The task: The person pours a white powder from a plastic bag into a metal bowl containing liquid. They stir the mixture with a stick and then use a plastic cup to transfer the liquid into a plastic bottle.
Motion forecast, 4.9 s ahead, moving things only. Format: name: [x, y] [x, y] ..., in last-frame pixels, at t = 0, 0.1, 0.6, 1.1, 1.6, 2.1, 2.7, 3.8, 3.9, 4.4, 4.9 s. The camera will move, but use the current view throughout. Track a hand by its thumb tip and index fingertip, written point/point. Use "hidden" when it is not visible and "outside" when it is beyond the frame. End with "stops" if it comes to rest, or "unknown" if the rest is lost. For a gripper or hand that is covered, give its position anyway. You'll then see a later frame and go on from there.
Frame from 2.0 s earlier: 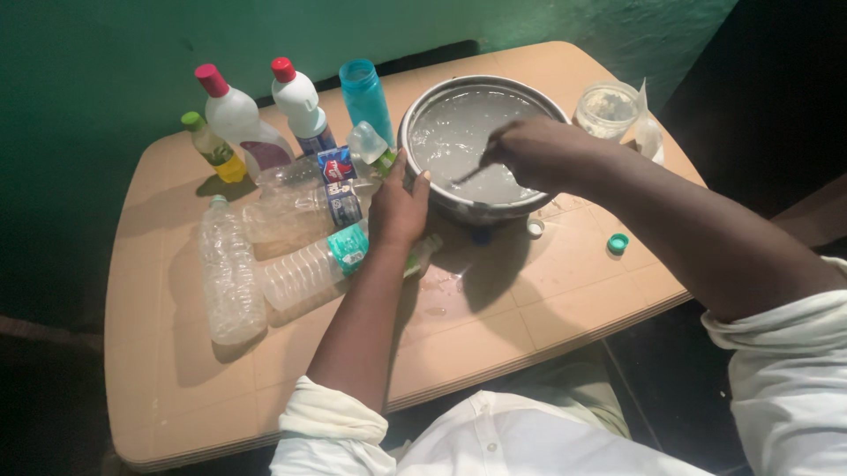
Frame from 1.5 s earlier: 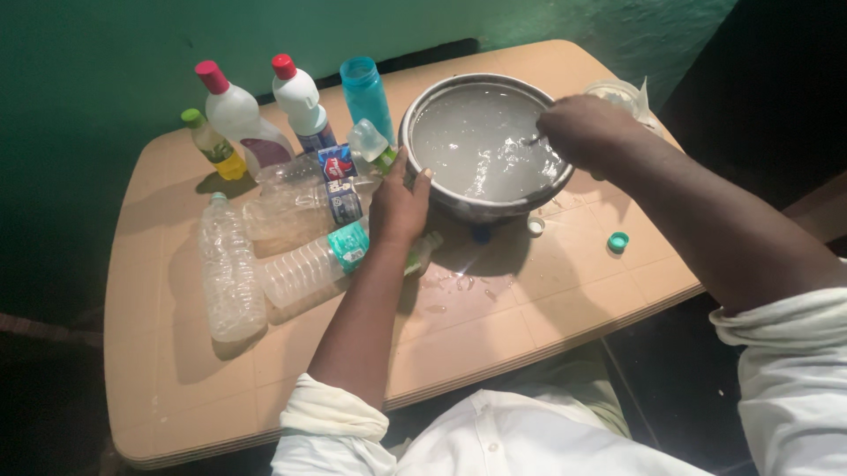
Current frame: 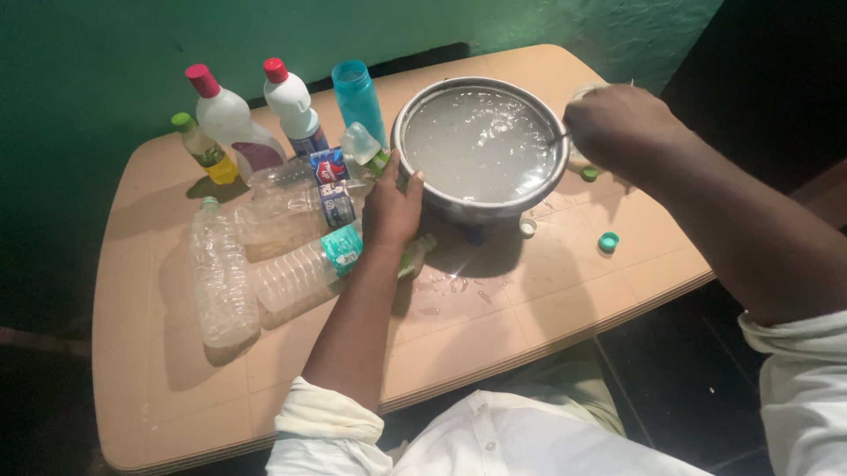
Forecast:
thin wooden stick: [559, 138] [561, 152] [555, 121] [588, 102] [591, 117] [503, 163] [486, 162] [580, 162] [582, 159] [558, 175] [556, 159]
right hand: [586, 128]/[582, 136] [592, 146]/[583, 152] [610, 107]/[577, 104] [651, 93]/[620, 85] [641, 101]/[622, 96] [533, 148]/[522, 152] [519, 149]/[491, 148] [620, 189]/[609, 171] [622, 188]/[614, 171] [590, 176]/[571, 169] [590, 160]/[571, 151]

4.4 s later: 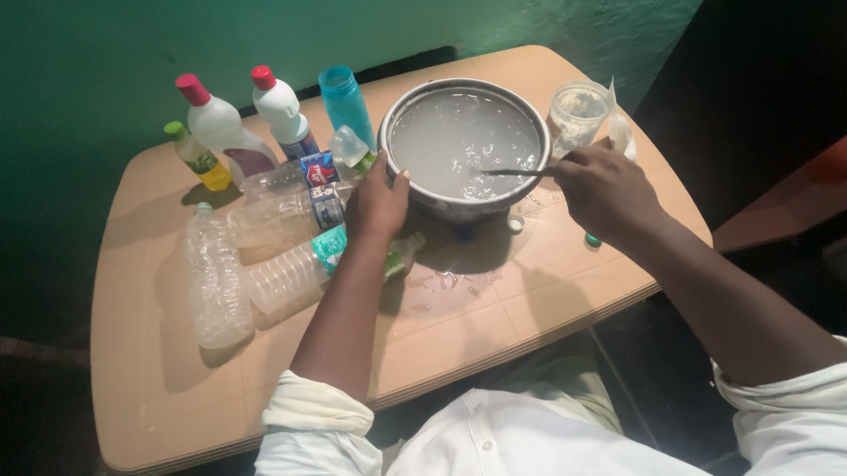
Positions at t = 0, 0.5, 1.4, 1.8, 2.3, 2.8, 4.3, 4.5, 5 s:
thin wooden stick: [535, 173] [532, 158] [574, 182] [580, 192] [592, 198] [562, 222] stops
translucent plastic cup: [577, 119] [577, 119] [577, 119] [577, 119] [577, 119] [584, 112] [486, 102] [478, 108] [463, 127]
right hand: [567, 174]/[548, 168] [565, 158]/[547, 150] [607, 217]/[602, 198] [613, 228]/[608, 208] [618, 224]/[618, 218] [584, 151]/[589, 117] [514, 152]/[506, 146] [504, 156]/[501, 153] [498, 163]/[503, 141]

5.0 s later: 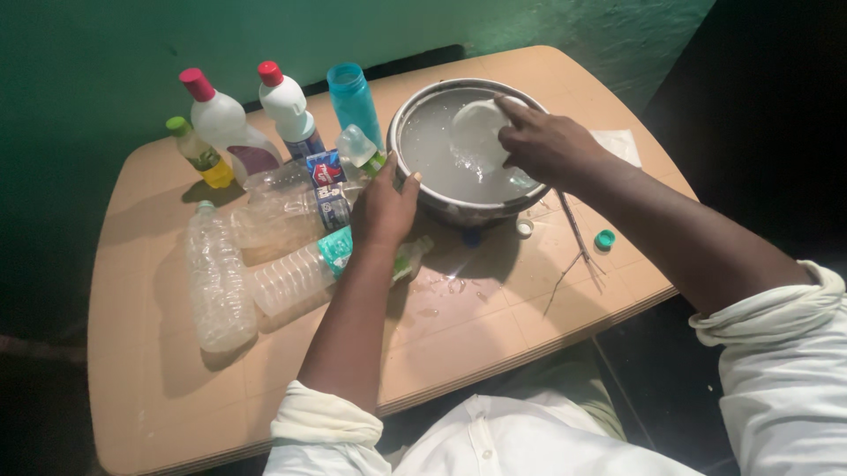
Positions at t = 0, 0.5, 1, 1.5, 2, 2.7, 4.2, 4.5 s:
translucent plastic cup: [487, 131] [496, 83] [519, 16] [504, 29] [495, 110] [491, 129] [505, 29] [504, 92]
right hand: [511, 166]/[517, 144] [515, 118]/[529, 98] [556, 38]/[574, 20] [551, 50]/[551, 38] [510, 147]/[515, 142] [510, 160]/[516, 154] [558, 51]/[561, 45] [529, 121]/[528, 104]

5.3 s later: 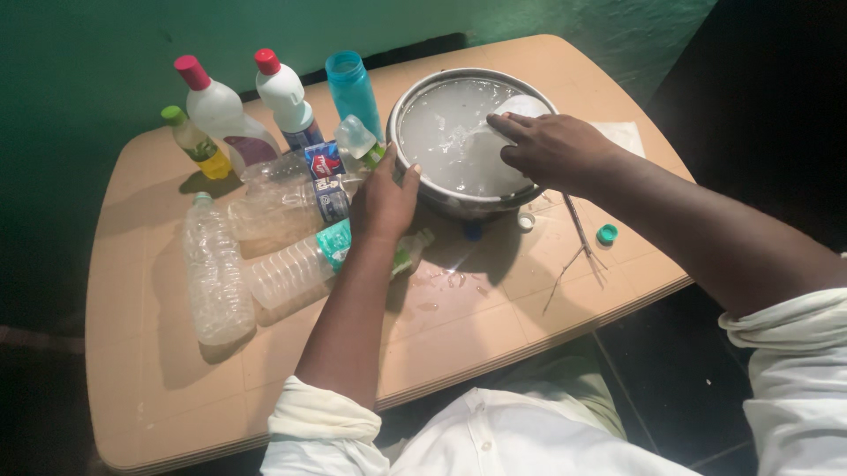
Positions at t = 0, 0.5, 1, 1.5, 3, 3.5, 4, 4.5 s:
translucent plastic cup: [510, 132] [499, 125] [502, 79] [530, 33] [501, 112] [492, 127] [515, 66] [517, 21]
right hand: [530, 163]/[521, 159] [521, 159]/[532, 144] [515, 116]/[533, 102] [540, 69]/[566, 63] [515, 164]/[511, 162] [509, 167]/[517, 146] [531, 104]/[540, 87] [552, 47]/[563, 58]

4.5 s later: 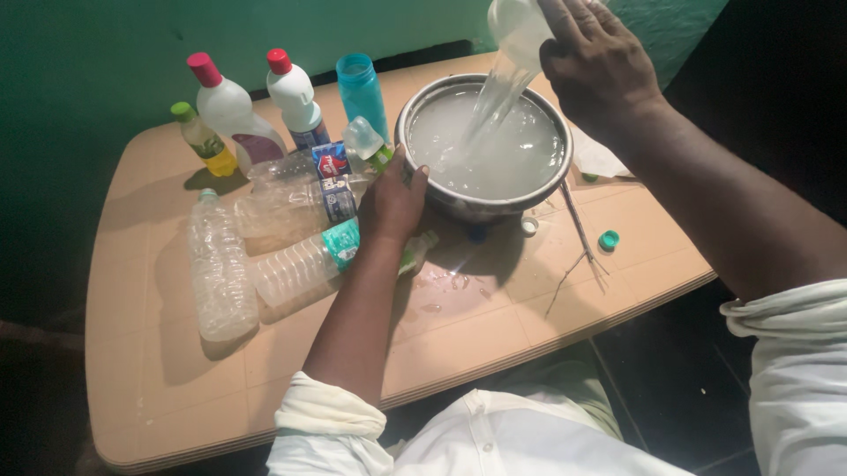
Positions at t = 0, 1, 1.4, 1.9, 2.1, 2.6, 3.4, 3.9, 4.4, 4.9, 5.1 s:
translucent plastic cup: [528, 26] [511, 129] [508, 131] [511, 131] [510, 129] [511, 131] [504, 133] [505, 134] [496, 111] [461, 76] [464, 63]
clear bottle with teal label: [319, 258] [319, 258] [319, 258] [319, 258] [324, 254] [351, 183] [370, 199] [408, 194] [408, 192] [409, 192] [399, 179]
left hand: [426, 170]/[400, 145] [431, 270]/[418, 232] [417, 265]/[413, 232] [386, 248]/[369, 202] [382, 248]/[367, 195] [379, 206]/[322, 147] [395, 183]/[329, 130] [422, 170]/[379, 130] [423, 163]/[379, 127] [425, 153]/[385, 122] [416, 143]/[368, 109]
right hand: [562, 53]/[572, 64] [521, 177]/[531, 163] [521, 178]/[532, 165] [525, 176]/[537, 163] [526, 175]/[535, 160] [525, 174]/[537, 159] [516, 175]/[528, 157] [519, 183]/[525, 157] [503, 159]/[526, 136] [477, 132]/[497, 103] [477, 119]/[500, 92]

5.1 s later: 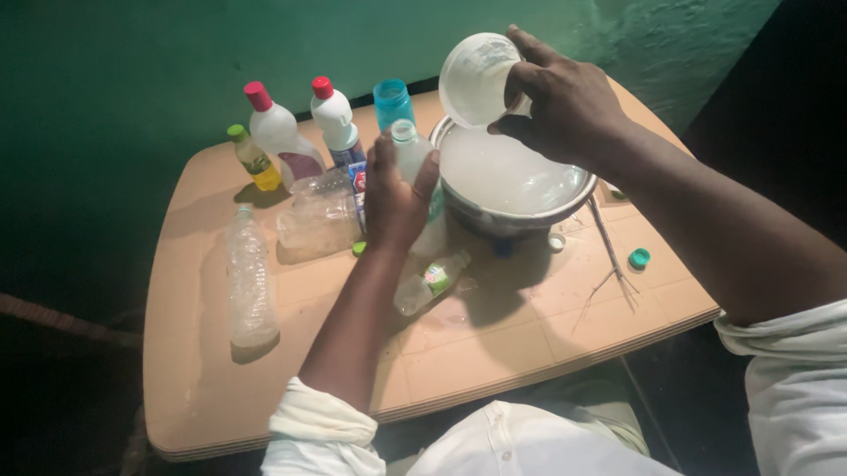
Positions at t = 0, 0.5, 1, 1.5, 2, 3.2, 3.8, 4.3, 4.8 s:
translucent plastic cup: [486, 81] [491, 62] [468, 64] [464, 67] [462, 70] [458, 61] [455, 56] stops
left hand: [438, 155]/[395, 124] [460, 161]/[428, 123] [460, 161]/[429, 126] [459, 162]/[425, 127] [458, 159]/[422, 128] [453, 157]/[414, 128] stops
right hand: [498, 133]/[521, 107] [507, 116]/[529, 89] [485, 119]/[506, 93] [485, 123]/[504, 96] [482, 126]/[500, 98] [480, 117]/[500, 89] [479, 113]/[496, 80] [479, 109]/[496, 76] [480, 103]/[494, 73]

